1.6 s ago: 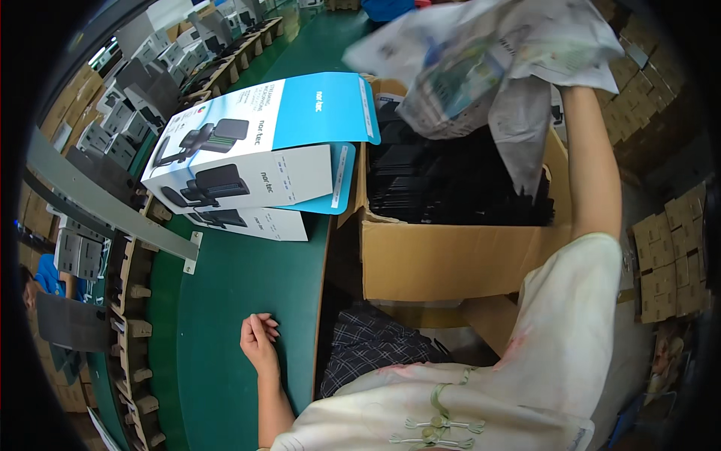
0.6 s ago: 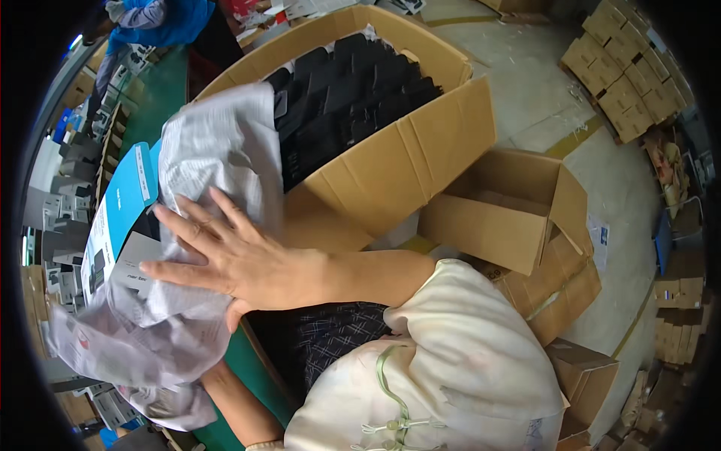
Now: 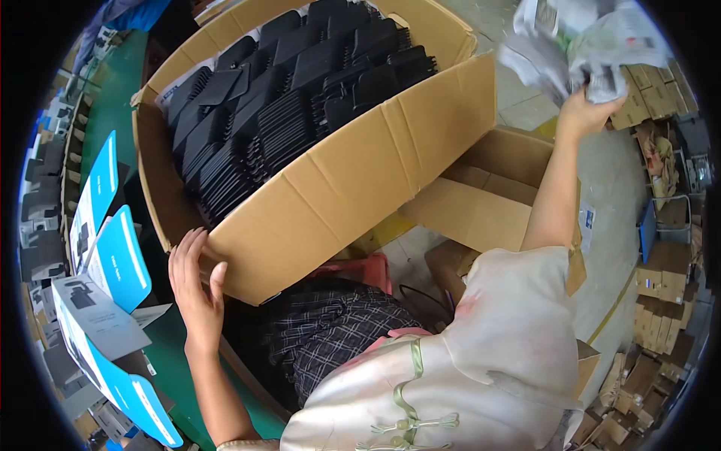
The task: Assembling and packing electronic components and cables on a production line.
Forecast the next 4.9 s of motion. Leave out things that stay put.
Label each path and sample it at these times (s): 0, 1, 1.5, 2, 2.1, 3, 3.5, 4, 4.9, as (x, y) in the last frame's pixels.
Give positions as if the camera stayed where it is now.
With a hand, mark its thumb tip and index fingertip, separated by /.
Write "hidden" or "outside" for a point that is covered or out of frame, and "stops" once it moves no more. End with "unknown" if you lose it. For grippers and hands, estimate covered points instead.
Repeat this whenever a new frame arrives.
crumpled packing paper: (580, 47) (491, 176) (434, 160) hidden hidden hidden hidden hidden hidden
stack of black pop filters: (225, 180) (225, 180) (225, 180) (225, 180) (225, 180) (225, 191) (225, 181) (185, 78) outside
left hand: (214, 263)/(195, 234) (210, 274)/(197, 240) (209, 322)/(200, 299) outside (154, 450)/outside (238, 398)/(237, 385) (235, 391)/(232, 379) (219, 385)/(218, 376) outside/(231, 449)
right hand: (581, 79)/(617, 86) (452, 186)/(461, 183) (356, 280)/(348, 274) (238, 271)/(217, 269) (188, 185)/(177, 172) (245, 200)/(209, 167) (243, 190)/(204, 166) (190, 100)/(201, 48) outside

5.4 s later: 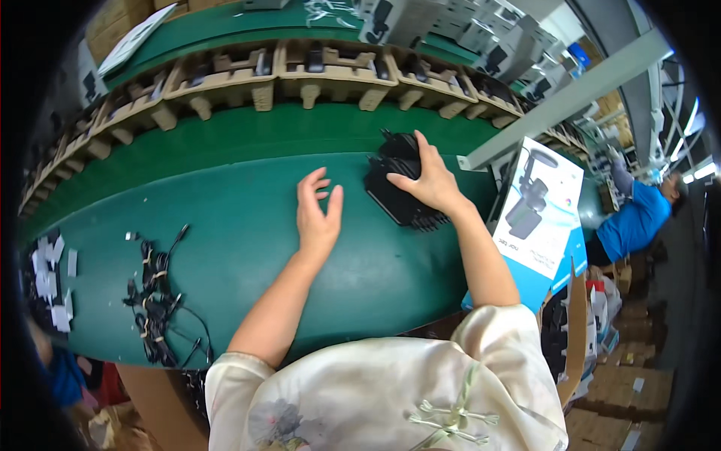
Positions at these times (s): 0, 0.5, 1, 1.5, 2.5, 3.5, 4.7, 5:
stack of black pop filters: (406, 183) (397, 208) (394, 210) (384, 216) (367, 220) stops
white and blue microphone box: (535, 220) (553, 220) (572, 227) (531, 204) stops
black mesh pop filter: hidden (373, 242) (369, 247) (355, 253) (381, 244) (461, 78) hidden hidden
coiled black USB cable: (155, 268) (155, 268) (155, 268) (155, 268) (155, 268) (145, 279) (231, 205) (292, 191)
coiled black USB cable: (154, 336) (154, 336) (154, 336) (154, 336) (154, 336) (143, 298) (174, 292) (174, 292)
left hand: (340, 189)/(326, 171) (330, 194)/(320, 176) (381, 272)/(378, 231) (365, 285)/(357, 243) (362, 243)/(362, 214) (142, 302)/(122, 299) (240, 241)/(202, 221) (284, 204)/(313, 199)
right hand: (396, 180)/(423, 134) (478, 225)/(482, 189) (504, 199)/(501, 187) (466, 181)/(460, 172) (402, 248)/(387, 222) (471, 86)/(474, 83) (248, 214)/(233, 207) (277, 193)/(252, 171)

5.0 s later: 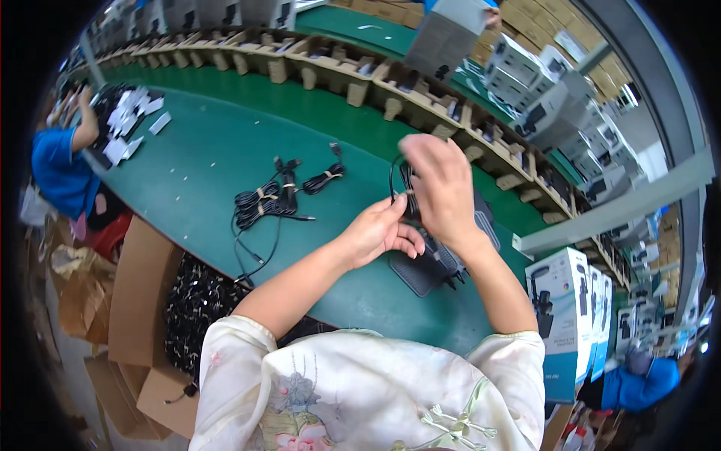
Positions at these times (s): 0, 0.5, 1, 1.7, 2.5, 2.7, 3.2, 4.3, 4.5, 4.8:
black mesh pop filter: hidden hidden (472, 220) (472, 220) (472, 220) (472, 220) (475, 223) (549, 171) (539, 159) (531, 170)
coiled black USB cable: (410, 192) (459, 214) (558, 149) (543, 162) hidden hidden hidden hidden hidden hidden
left hand: (401, 196)/(421, 207) (428, 203)/(433, 209) (383, 188)/(383, 181) (385, 190)/(383, 179) (396, 193)/(396, 188) (398, 195)/(399, 192) (400, 196)/(399, 194) (402, 204)/(405, 191) (396, 203)/(399, 190) (396, 201)/(400, 188)
right hand: (406, 185)/(401, 158) (493, 214)/(489, 194) (561, 153)/(561, 151) (547, 164)/(549, 167) (551, 176)/(558, 179) (553, 177)/(555, 176) (470, 199)/(483, 199) (563, 161)/(564, 154) (550, 153)/(548, 146) (541, 164)/(541, 158)

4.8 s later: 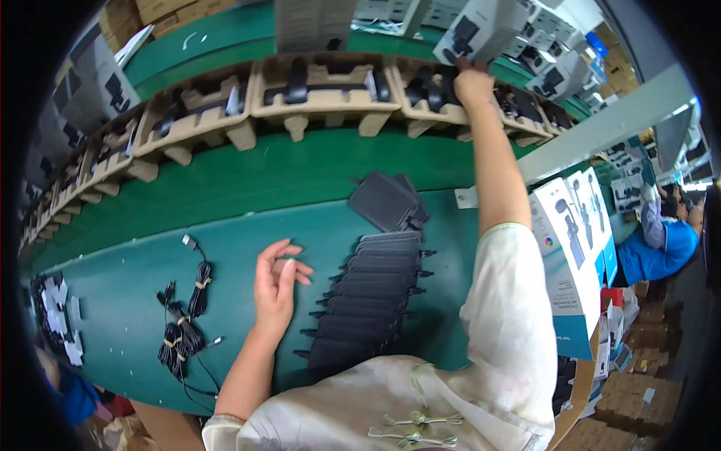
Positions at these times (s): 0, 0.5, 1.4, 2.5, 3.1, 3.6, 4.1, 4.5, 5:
coiled black USB cable: (199, 289) (199, 289) (207, 231) (328, 310) (467, 60) (438, 74) hidden hidden hidden
left hand: (291, 261)/(288, 239) (296, 253)/(295, 236) (298, 251)/(304, 234) (316, 275)/(341, 280) (184, 291)/(161, 268) (173, 306)/(158, 294) (170, 308)/(158, 297) stops
right hand: (462, 71)/(458, 63) (419, 108)/(424, 101) (211, 232)/(212, 225) (352, 286)/(325, 266) (468, 62)/(476, 66) (440, 68)/(446, 66) (451, 80)/(466, 79) (453, 80)/(457, 76) (458, 81)/(456, 77)

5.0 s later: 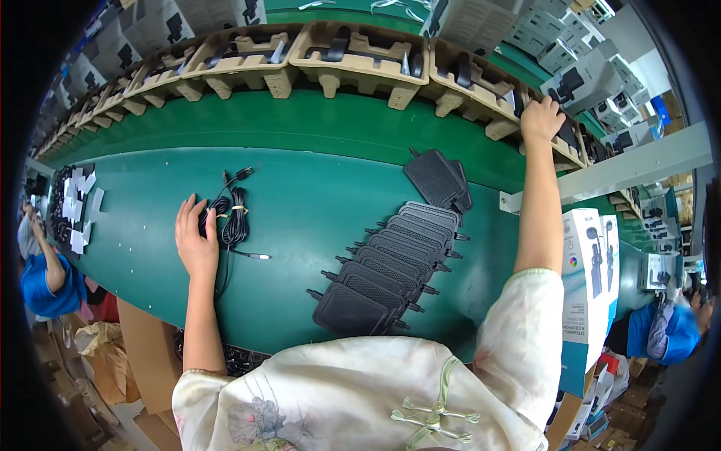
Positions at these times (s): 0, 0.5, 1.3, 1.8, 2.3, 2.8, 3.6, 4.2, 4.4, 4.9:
black mesh pop filter: (431, 218) (436, 197) (414, 196) (475, 122) (515, 79) (515, 90) (533, 103) stops
coiled black USB cable: (237, 218) (237, 218) (237, 218) (237, 218) (237, 218) (237, 218) (223, 220) (242, 211) (247, 204) (287, 247)
left hand: (210, 211)/(202, 201) (207, 213)/(199, 204) (204, 213)/(199, 205) (201, 214)/(196, 205) (196, 220)/(192, 211) (192, 220)/(190, 213) (218, 251)/(200, 232) (247, 238)/(234, 212) (227, 237)/(225, 205) (288, 223)/(311, 228)
right hand: (534, 106)/(533, 103) (421, 181)/(437, 152) (392, 189)/(412, 152) (495, 95)/(502, 86) (527, 73)/(531, 75) (540, 97)/(545, 105) (546, 111)/(554, 114) (269, 234)/(246, 200) (257, 234)/(252, 202) (293, 258)/(261, 216)

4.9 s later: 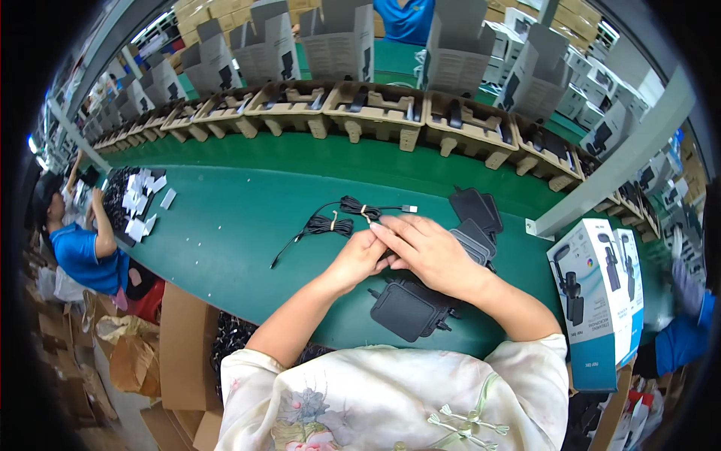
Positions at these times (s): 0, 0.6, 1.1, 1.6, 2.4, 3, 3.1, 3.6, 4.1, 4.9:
black mesh pop filter: (472, 210) (472, 210) (472, 210) (472, 210) (472, 210) (435, 195) (411, 183) (371, 203) (505, 108) (451, 111)
coiled black USB cable: (385, 250) (545, 126) (537, 136) hidden hidden hidden hidden hidden hidden hidden
coiled black USB cable: (360, 209) (360, 209) (360, 209) (360, 209) (360, 209) (360, 209) (360, 209) (360, 209) (360, 209) (305, 203)
left hand: (390, 231)/(403, 239) (347, 232)/(345, 208) (339, 235)/(339, 209) (334, 235)/(334, 210) (322, 230)/(322, 207) (328, 223)/(319, 195) (347, 217)/(333, 186) (369, 231)/(368, 215) (302, 226)/(290, 197) (289, 235)/(281, 218)
right hand: (395, 254)/(385, 214) (547, 123)/(550, 115) (543, 126)/(544, 129) (534, 126)/(534, 128) (522, 127)/(529, 128) (423, 180)/(439, 168) (409, 169)/(424, 162) (406, 179)/(405, 167) (518, 107)/(525, 114) (325, 192)/(329, 179)

